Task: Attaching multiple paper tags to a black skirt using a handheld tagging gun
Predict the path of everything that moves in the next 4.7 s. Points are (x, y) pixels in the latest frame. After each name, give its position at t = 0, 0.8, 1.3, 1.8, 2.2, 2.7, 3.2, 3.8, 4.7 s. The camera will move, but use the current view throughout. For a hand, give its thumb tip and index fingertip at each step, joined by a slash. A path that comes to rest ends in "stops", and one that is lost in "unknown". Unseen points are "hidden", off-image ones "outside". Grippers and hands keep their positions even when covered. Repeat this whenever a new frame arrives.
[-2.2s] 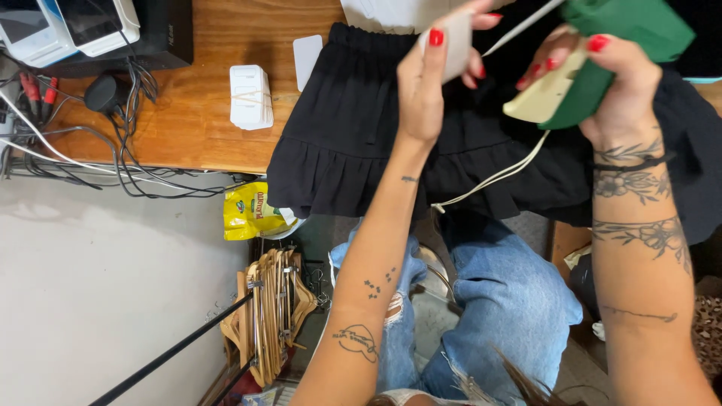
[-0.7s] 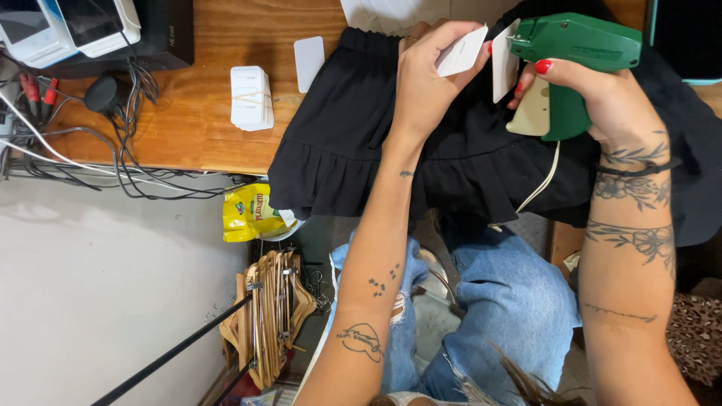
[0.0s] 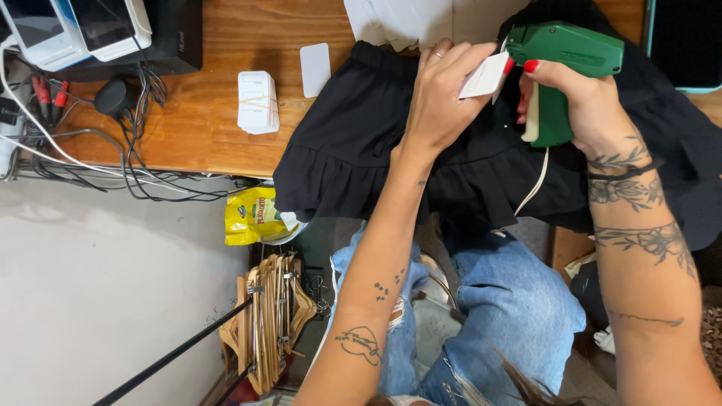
green tagging gun: (556, 65) (583, 58) (594, 56) (569, 68) (561, 68) (562, 66) (582, 63) (568, 64) (561, 65)
handful of white paper tags: (484, 76) (387, 3) (453, 55) (452, 48) (450, 51) (465, 56) (453, 53) (463, 57) (481, 75)
white paper tag: (500, 68) (434, 17) hidden hidden hidden hidden hidden hidden hidden
white paper tag: hidden hidden hidden (487, 59) (486, 57) (493, 53) (511, 60) (497, 67) (499, 72)
left hand: (499, 75)/(495, 50) outside (461, 39)/(481, 28) (479, 46)/(490, 60) (485, 51)/(479, 37) (488, 55)/(485, 47) (442, 43)/(471, 26) (449, 72)/(454, 38) (477, 62)/(499, 47)
right hand: (531, 66)/(526, 77) (562, 48)/(539, 75) (578, 46)/(547, 73) (551, 70)/(523, 92) (539, 70)/(518, 83) (539, 70)/(521, 81) (564, 61)/(535, 81) (545, 62)/(529, 82) (536, 67)/(521, 78)

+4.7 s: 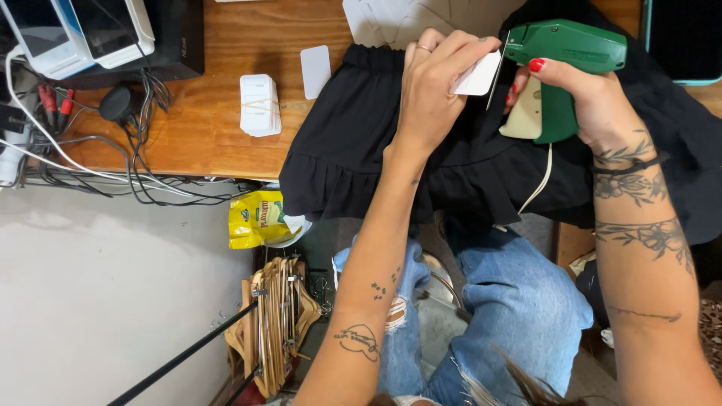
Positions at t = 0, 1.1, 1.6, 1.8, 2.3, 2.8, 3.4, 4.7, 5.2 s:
green tagging gun: (557, 63) (573, 57) (601, 52) (597, 56) (592, 56) (574, 60) (569, 54) (562, 65) (559, 65)
handful of white paper tags: (478, 74) (394, 20) (460, 48) (451, 46) (454, 43) (465, 40) (467, 48) (470, 55) (481, 60)
white paper tag: (496, 71) (434, 22) hidden hidden hidden hidden hidden hidden hidden
white paper tag: hidden hidden hidden hidden (484, 49) (503, 33) (501, 31) (503, 66) (500, 66)
left hand: (475, 61)/(496, 47) outside (469, 23)/(498, 18) (470, 19)/(472, 21) (487, 34)/(482, 30) (488, 30)/(485, 19) (489, 39)/(490, 25) (464, 62)/(471, 37) (463, 67)/(478, 43)
right hand: (533, 65)/(519, 77) (556, 48)/(531, 76) (591, 29)/(552, 56) (587, 40)/(549, 66) (584, 51)/(546, 76) (557, 59)/(532, 75) (550, 53)/(530, 67) (540, 60)/(525, 81) (536, 60)/(523, 81)

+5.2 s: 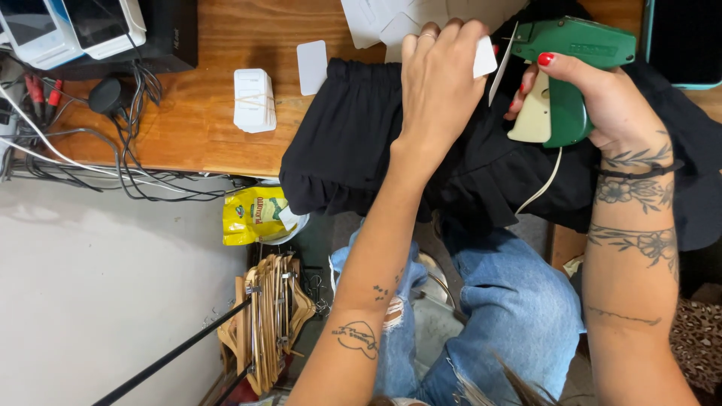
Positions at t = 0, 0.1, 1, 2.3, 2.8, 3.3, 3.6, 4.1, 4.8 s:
green tagging gun: (563, 64) (563, 64) (574, 58) (571, 53) (573, 55) (571, 50) (572, 49) (590, 8) outside
black ruffled skirt: (469, 142) (469, 142) (476, 145) (476, 142) (476, 142) (469, 136) (466, 130) (461, 100) (446, 111)
handful of white paper tags: (484, 58) (487, 58) (501, 74) (470, 48) (376, 37) (365, 131) (361, 96) (365, 44) (442, 86)
white paper tag: (502, 64) (502, 64) (525, 50) (507, 27) (418, 29) (419, 32) (419, 32) hidden hidden
left hand: (465, 64)/(481, 40) (478, 57)/(484, 41) (498, 63)/(520, 28) (484, 32)/(487, 16) (387, 19)/outside (380, 131)/(357, 130) (368, 87)/(354, 80) (376, 34)/(362, 30) (458, 49)/(480, 45)
right hand: (540, 58)/(525, 80) (539, 58)/(525, 79) (560, 51)/(529, 82) (551, 43)/(530, 71) (554, 38)/(533, 74) (552, 36)/(531, 71) (556, 36)/(536, 65) outside/(547, 13) outside/(543, 15)

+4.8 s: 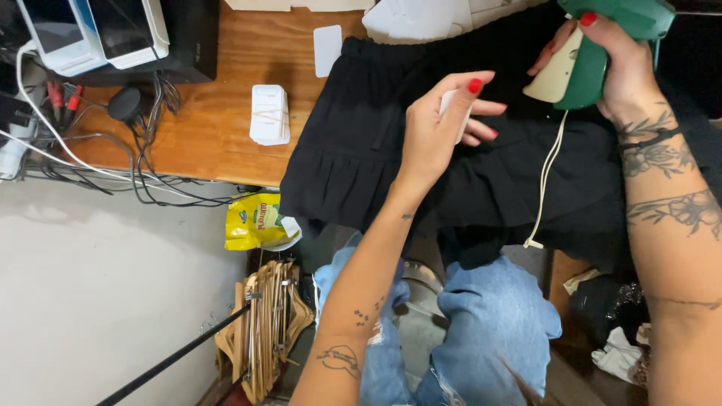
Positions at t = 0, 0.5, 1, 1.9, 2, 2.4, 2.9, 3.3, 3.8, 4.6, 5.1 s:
green tagging gun: (596, 39) (566, 74) (548, 82) (540, 83) (540, 84) (540, 84) (538, 85) (537, 83) (571, 71) (554, 76) (553, 75)
handful of white paper tags: (455, 114) (450, 109) (465, 113) (459, 83) (459, 83) (459, 83) (459, 82) (460, 83) (513, 69) (499, 76) (498, 79)
left hand: (471, 82)/(491, 77) (404, 69)/(472, 105) (438, 72)/(483, 61) (460, 77)/(460, 63) (460, 77)/(460, 65) (460, 78)/(460, 64) (461, 78)/(461, 64) (461, 77)/(463, 64) (461, 59)/(464, 51) (486, 70)/(493, 57) (480, 76)/(495, 60)
right hand: (584, 23)/(551, 50) (565, 76)/(508, 76) (537, 90)/(489, 85) (517, 90)/(502, 98) (518, 90)/(503, 96) (516, 90)/(502, 99) (515, 91)/(500, 97) (515, 89)/(500, 97) (553, 63)/(528, 83) (532, 73)/(518, 77) (532, 70)/(516, 95)

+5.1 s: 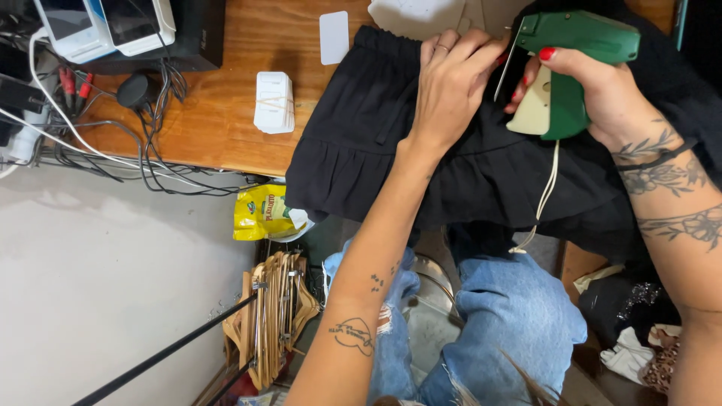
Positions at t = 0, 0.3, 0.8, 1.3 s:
left hand: (490, 61)/(505, 44) (503, 54)/(509, 30) (528, 52)/(514, 16) (431, 16)/outside
right hand: (544, 54)/(526, 80) (549, 51)/(530, 72) (551, 50)/(539, 28) (546, 49)/(522, 60)

